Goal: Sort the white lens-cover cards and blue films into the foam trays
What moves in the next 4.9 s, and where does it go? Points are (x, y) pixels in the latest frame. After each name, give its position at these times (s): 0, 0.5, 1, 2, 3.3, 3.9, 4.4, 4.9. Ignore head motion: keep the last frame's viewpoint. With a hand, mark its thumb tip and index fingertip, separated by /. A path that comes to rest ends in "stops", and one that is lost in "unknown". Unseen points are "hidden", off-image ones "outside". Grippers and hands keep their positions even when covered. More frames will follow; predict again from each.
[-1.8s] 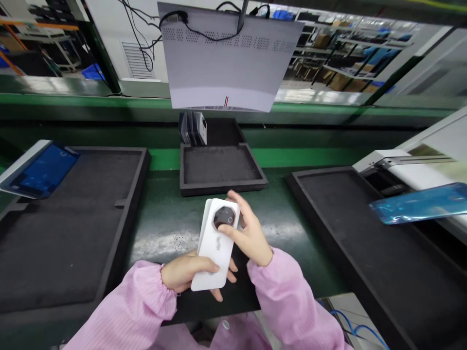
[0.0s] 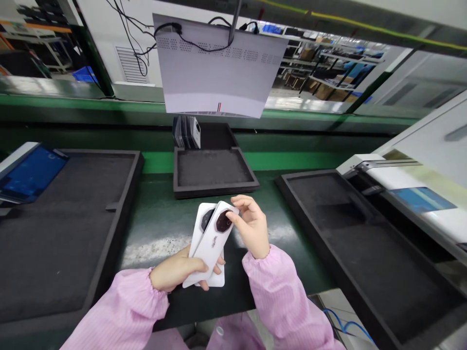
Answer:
white phone back cover: (212, 244) (206, 243) (205, 236) (220, 236) (214, 270) stops
white phone back cover: (199, 231) (193, 230) (185, 228) (207, 232) (208, 243) (202, 237) (203, 236) (242, 212)
white phone back cover: hidden hidden hidden (196, 231) (197, 232) (183, 228) (183, 228) (190, 240)
left hand: (210, 268)/(222, 260) (207, 264)/(223, 259) (203, 259)/(222, 259) (214, 265)/(224, 253) (211, 258)/(217, 249) (205, 252)/(217, 248) (208, 251)/(218, 246) (196, 247)/(219, 253)
right hand: (229, 212)/(233, 207) (224, 221)/(224, 226) (215, 244)/(212, 240) (246, 203)/(249, 197) (226, 215)/(230, 213) (215, 242)/(208, 241) (210, 242)/(220, 219) (263, 196)/(261, 196)

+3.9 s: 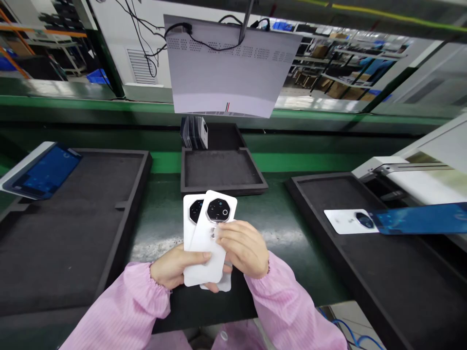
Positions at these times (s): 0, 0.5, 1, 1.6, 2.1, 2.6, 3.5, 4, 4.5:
white phone back cover: (209, 238) (210, 238) (250, 214) (224, 276) (224, 276) (224, 276) hidden hidden hidden
white phone back cover: (190, 228) (190, 229) (198, 242) (212, 253) (210, 248) (206, 243) (218, 260) (212, 260) (216, 264)
left hand: (212, 255)/(224, 251) (215, 254)/(225, 249) (203, 250)/(227, 256) (223, 258)/(226, 274) (215, 245)/(229, 267) (214, 252)/(228, 268) (214, 277)/(202, 241) (189, 289)/(196, 259) (193, 280)/(199, 270)
right hand: (223, 245)/(216, 243) (218, 244)/(229, 221) (273, 199)/(270, 198) (230, 220)/(233, 216) (225, 234)/(224, 239) (219, 254)/(213, 253) (215, 239)/(217, 215) (220, 255)/(223, 243) (223, 261)/(224, 252)

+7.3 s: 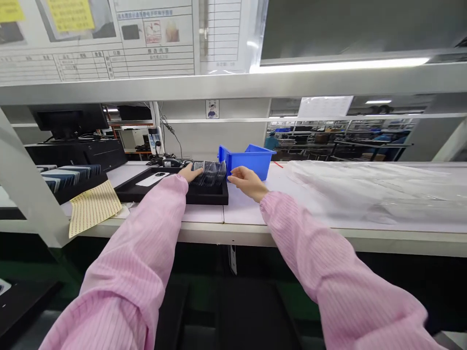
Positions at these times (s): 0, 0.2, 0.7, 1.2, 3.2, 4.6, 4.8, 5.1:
thick stack of phone back covers: (201, 171) (203, 170) (198, 171) (194, 172) (138, 281) outside outside outside
small stack of phone back covers: (218, 172) (217, 170) (209, 170) (206, 171) outside hidden hidden outside
left hand: (203, 167)/(193, 161) (209, 175)/(202, 163) (204, 179)/(202, 165) (203, 183)/(204, 167) (98, 323)/(116, 294) outside outside outside
right hand: (228, 176)/(230, 173) (214, 168)/(223, 165) (200, 175)/(217, 164) (204, 176)/(216, 166) outside unknown

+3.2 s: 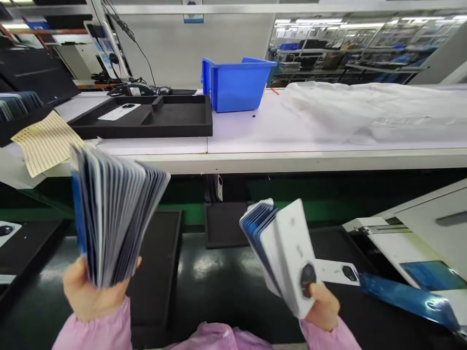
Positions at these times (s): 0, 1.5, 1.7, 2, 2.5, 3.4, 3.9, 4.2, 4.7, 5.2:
thick stack of phone back covers: (115, 214) (208, 305) (207, 305) (210, 303) (207, 298) (202, 293) (202, 291) (206, 295) (210, 296) (219, 291)
small stack of phone back covers: (281, 253) hidden hidden (227, 282) (222, 282) (211, 280) (212, 279) hidden hidden hidden
left hand: (80, 247)/(95, 226) (207, 302)/(198, 291) (207, 303)/(195, 288) (212, 303)/(193, 283) (212, 298)/(186, 275) (203, 289)/(190, 268) (202, 287)/(188, 269) (207, 305)/(189, 275) (208, 294)/(185, 276) (211, 303)/(191, 286)

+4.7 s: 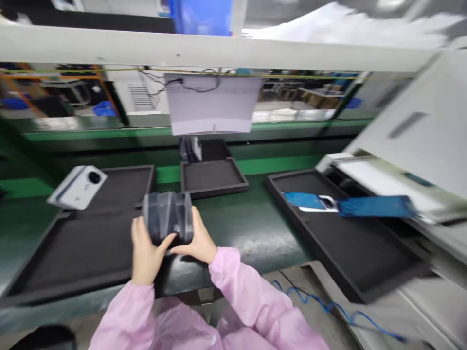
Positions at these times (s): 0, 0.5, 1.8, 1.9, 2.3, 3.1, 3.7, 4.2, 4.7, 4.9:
white phone back cover with blue film: (376, 206) (376, 206) (386, 177) (333, 191) (278, 209) (258, 211) (261, 210) (263, 212) (262, 210) (262, 207)
white phone back cover with blue film: (304, 200) (304, 200) (304, 200) (304, 200) (295, 188) (262, 209) (256, 209) (259, 212) (258, 211) (258, 208)
white phone back cover with blue film: (320, 205) (320, 205) (320, 205) (320, 205) (320, 205) (320, 205) (310, 194) (306, 187) (261, 212) (258, 207)
left hand: (172, 232)/(143, 214) (175, 238)/(149, 221) unknown
right hand: (171, 252)/(193, 206) (194, 228)/(207, 205) (368, 185)/(362, 184) (337, 194)/(332, 194) (297, 195)/(292, 182) (265, 200)/(268, 190) (295, 187)/(294, 182) (298, 186)/(293, 185) (261, 220)/(257, 208) (255, 230)/(262, 207)

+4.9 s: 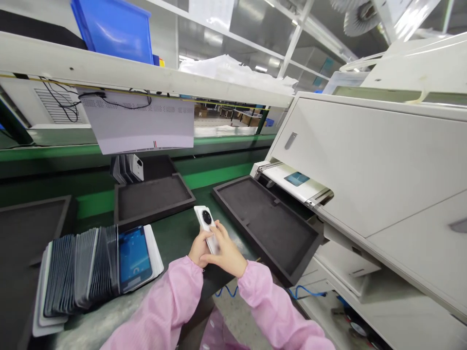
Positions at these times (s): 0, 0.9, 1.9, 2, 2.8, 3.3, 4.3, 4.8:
thick stack of phone back covers: (95, 270) (95, 270) (85, 284) (84, 281) (93, 280) (88, 285) (79, 283) (79, 283)
white phone back cover with blue film: (208, 228) (232, 210) (236, 212) stops
small stack of phone back covers: hidden hidden hidden hidden hidden (124, 271) (196, 266) (160, 259)
right hand: (204, 257)/(210, 229) (225, 219)/(226, 211) (109, 279)/(120, 265) (104, 279)/(119, 259) (115, 311)/(124, 260) (123, 302)/(133, 262) (194, 254)/(186, 252) (161, 243)/(162, 223)

